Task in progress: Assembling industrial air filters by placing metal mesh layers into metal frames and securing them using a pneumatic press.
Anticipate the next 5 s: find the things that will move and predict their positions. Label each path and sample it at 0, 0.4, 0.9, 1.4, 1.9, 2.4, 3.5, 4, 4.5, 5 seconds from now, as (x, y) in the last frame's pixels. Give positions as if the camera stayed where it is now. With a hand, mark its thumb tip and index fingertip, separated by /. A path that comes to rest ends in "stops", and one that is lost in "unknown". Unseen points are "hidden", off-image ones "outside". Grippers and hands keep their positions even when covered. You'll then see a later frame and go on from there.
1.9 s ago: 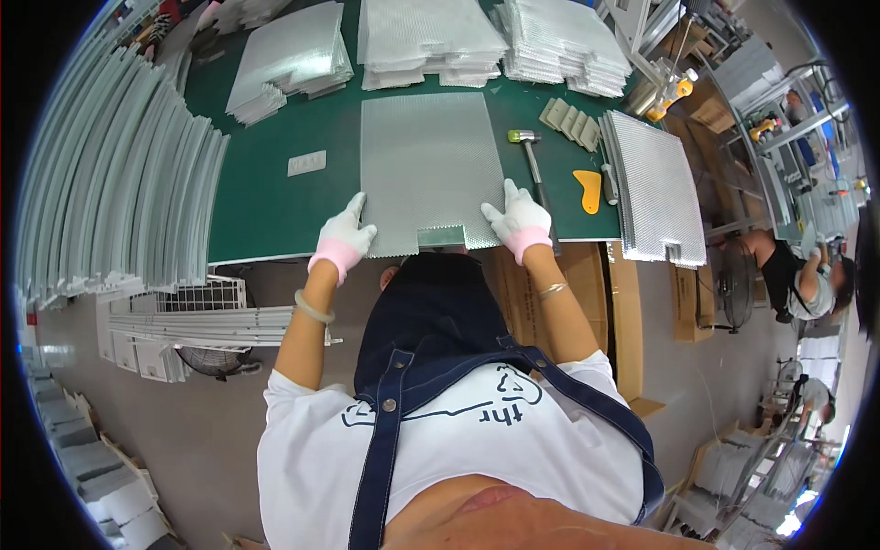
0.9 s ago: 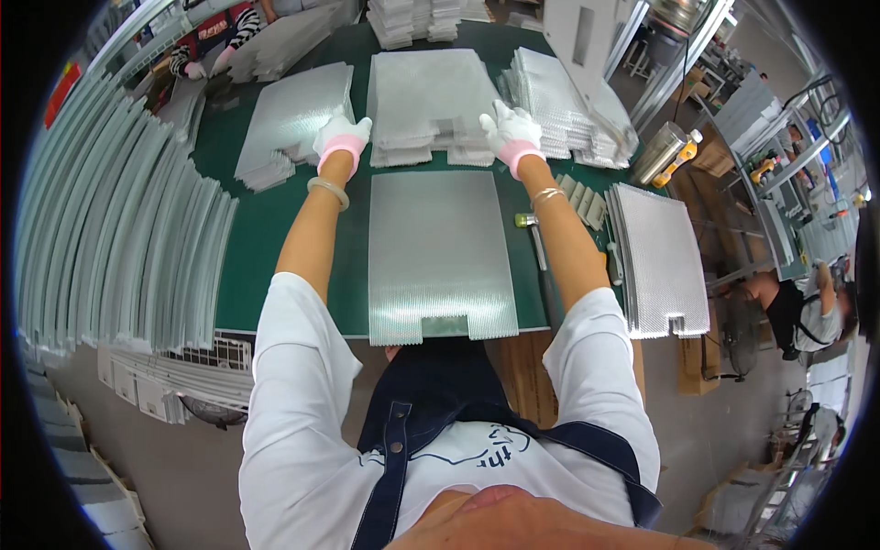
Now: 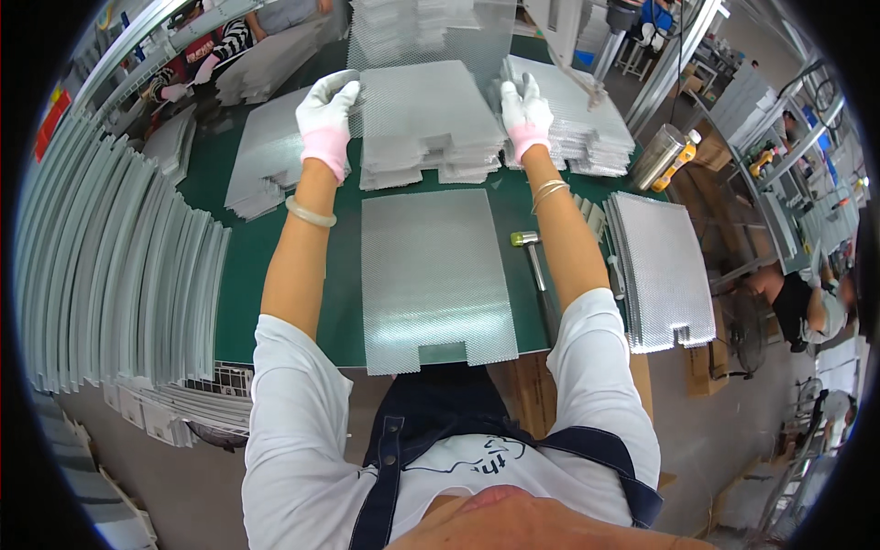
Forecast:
notched fine metal mesh sheet: (430, 55) (426, 87) (432, 271) stops
left hand: (357, 84)/(354, 74) (348, 168)/(334, 142) (365, 315)/(350, 287) (374, 314)/(359, 290) (375, 314)/(360, 291) (378, 317)/(360, 294) (376, 311)/(371, 302) (383, 310)/(372, 291) (377, 320)/(374, 302) unknown
right hand: (503, 86)/(519, 81) (519, 153)/(518, 152) (507, 295)/(517, 272) (502, 295)/(514, 276) (501, 296)/(515, 275) (498, 301)/(517, 277) (498, 300)/(507, 281) (620, 180)/(640, 168) (593, 134)/(620, 129) (598, 131)/(622, 124)

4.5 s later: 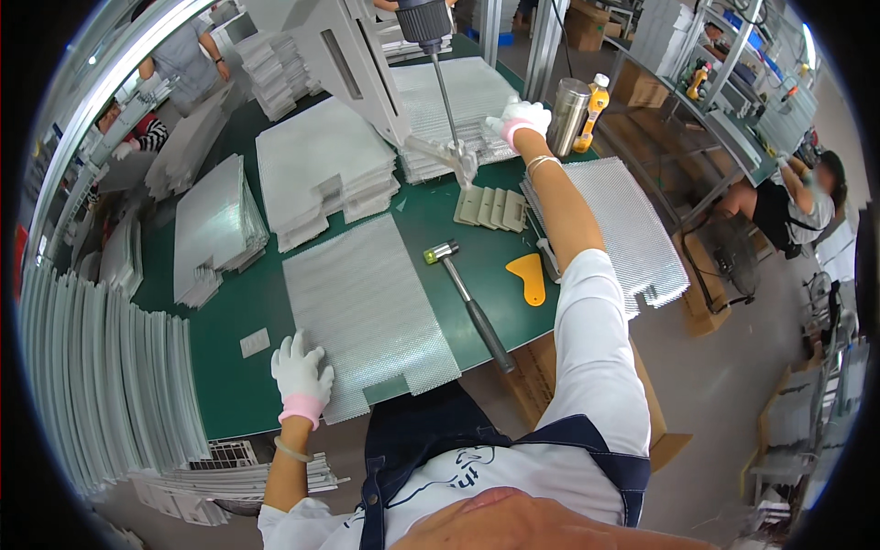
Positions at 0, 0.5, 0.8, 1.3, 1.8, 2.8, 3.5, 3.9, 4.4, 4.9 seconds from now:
notched corrugated metal mesh sheet: (454, 103) (456, 102) (453, 96) (445, 34) (356, 178) (358, 311) (368, 316) (369, 313) stops
right hand: (487, 119)/(516, 102) (491, 113)/(516, 96) (493, 97)/(518, 85) (516, 40)/(512, 30) (467, 190)/(459, 171) (437, 330)/(442, 304) (440, 328)/(445, 301) stops

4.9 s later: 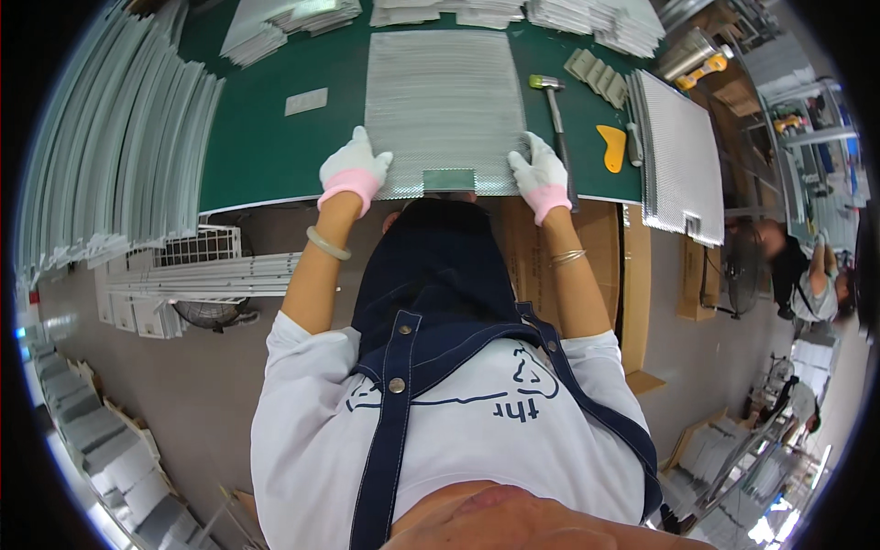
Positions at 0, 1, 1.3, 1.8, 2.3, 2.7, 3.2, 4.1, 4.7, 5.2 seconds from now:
notched fine metal mesh sheet: outside outside outside outside outside outside outside outside outside (444, 106)
left hand: (386, 157)/(359, 140) (394, 152)/(379, 134) (395, 136)/(388, 127) outside outside outside outside outside (346, 1)/outside (374, 145)/(355, 121)
right hand: (511, 154)/(527, 134) (559, 94)/(563, 80) outside outside outside outside outside outside outside (523, 130)/(535, 121)

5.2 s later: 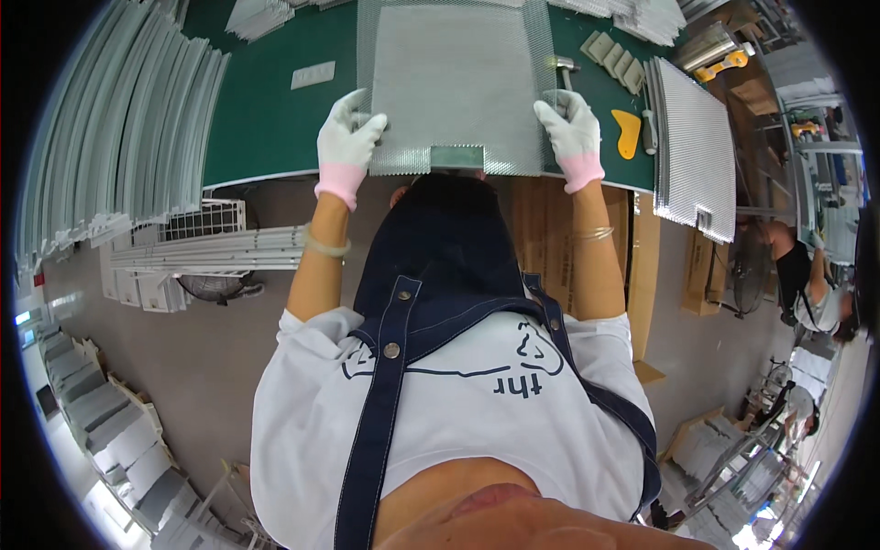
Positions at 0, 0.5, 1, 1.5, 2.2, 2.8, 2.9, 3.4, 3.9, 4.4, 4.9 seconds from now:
left hand: (380, 118)/(361, 93) (388, 125)/(368, 105) (390, 127)/(369, 106) (392, 133)/(369, 109) (389, 134)/(366, 107) (386, 136)/(367, 109) (385, 135)/(366, 106) (381, 141)/(380, 114) (386, 125)/(377, 114) (387, 127)/(377, 118) (398, 124)/(387, 115)
right hand: (535, 107)/(547, 100) (528, 116)/(539, 104) (529, 119)/(541, 109) (530, 125)/(540, 114) (524, 124)/(539, 115) (521, 125)/(541, 115) (520, 124)/(540, 113) (516, 129)/(534, 124) (635, 146)/(643, 135) (698, 207)/(726, 208) (712, 221)/(741, 207)

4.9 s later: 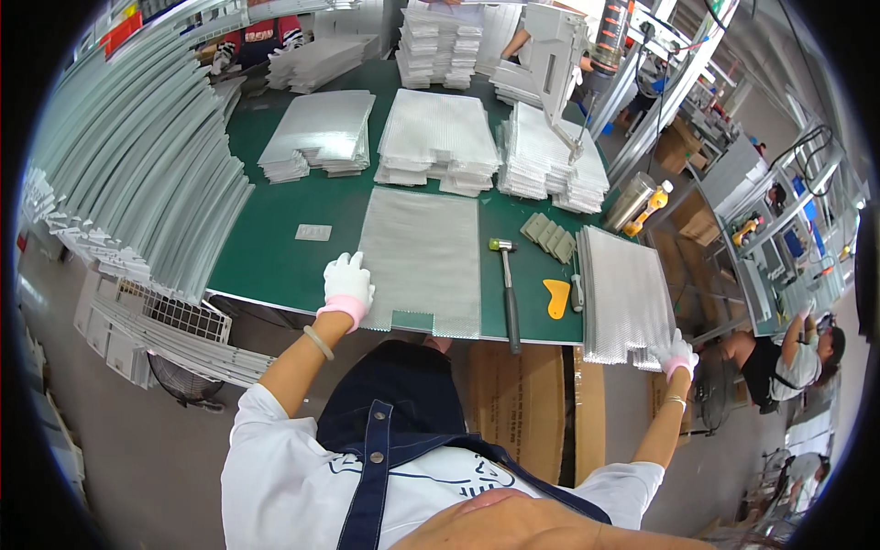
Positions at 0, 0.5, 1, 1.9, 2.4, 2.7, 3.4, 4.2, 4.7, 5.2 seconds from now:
notched coarse metal mesh sheet: (628, 293) (634, 290) (606, 265) (445, 239) (418, 249) (418, 258) stops
left hand: (371, 288)/(363, 279) (369, 289)/(360, 281) (367, 289)/(360, 278) (328, 240)/(355, 243) (351, 272)/(340, 248) (358, 278)/(344, 255) (361, 294)/(345, 271) (362, 297)/(348, 273) (363, 295)/(363, 267) (369, 295)/(366, 282)
right hand: (651, 353)/(680, 330) (687, 325)/(684, 322) (659, 338)/(650, 331) (541, 297)/(529, 294) (487, 270)/(492, 276) (479, 277)/(488, 283) (477, 293)/(486, 297) (475, 298)/(486, 301) (473, 294)/(490, 297) (439, 318)/(454, 314)

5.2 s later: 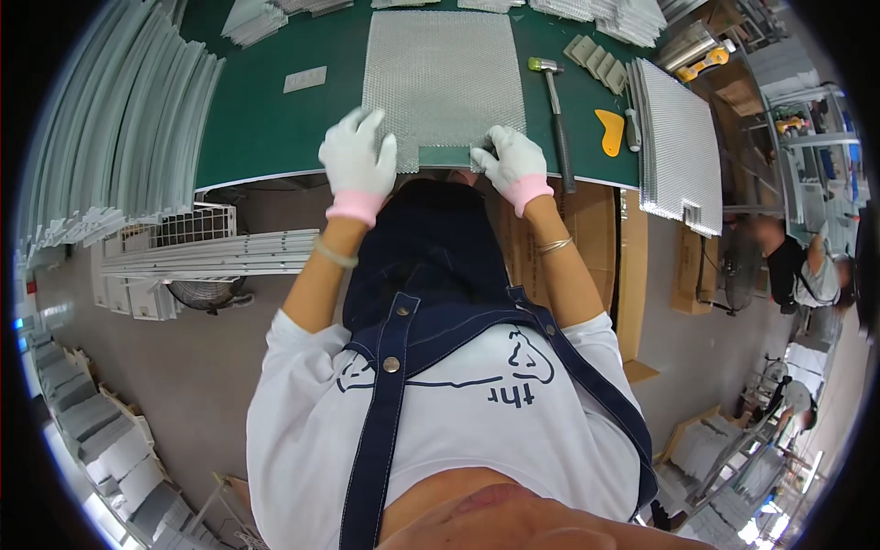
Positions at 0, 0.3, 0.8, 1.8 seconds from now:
beige plastic latch handle: (617, 77) (617, 77) (620, 71) (453, 228)
left hand: (388, 133)/(382, 118) (396, 156)/(414, 171) (387, 158)/(397, 169) (397, 164)/(408, 177)
right hand: (475, 150)/(492, 146) (476, 146)/(493, 143) (590, 82)/(600, 79) (463, 209)/(453, 214)

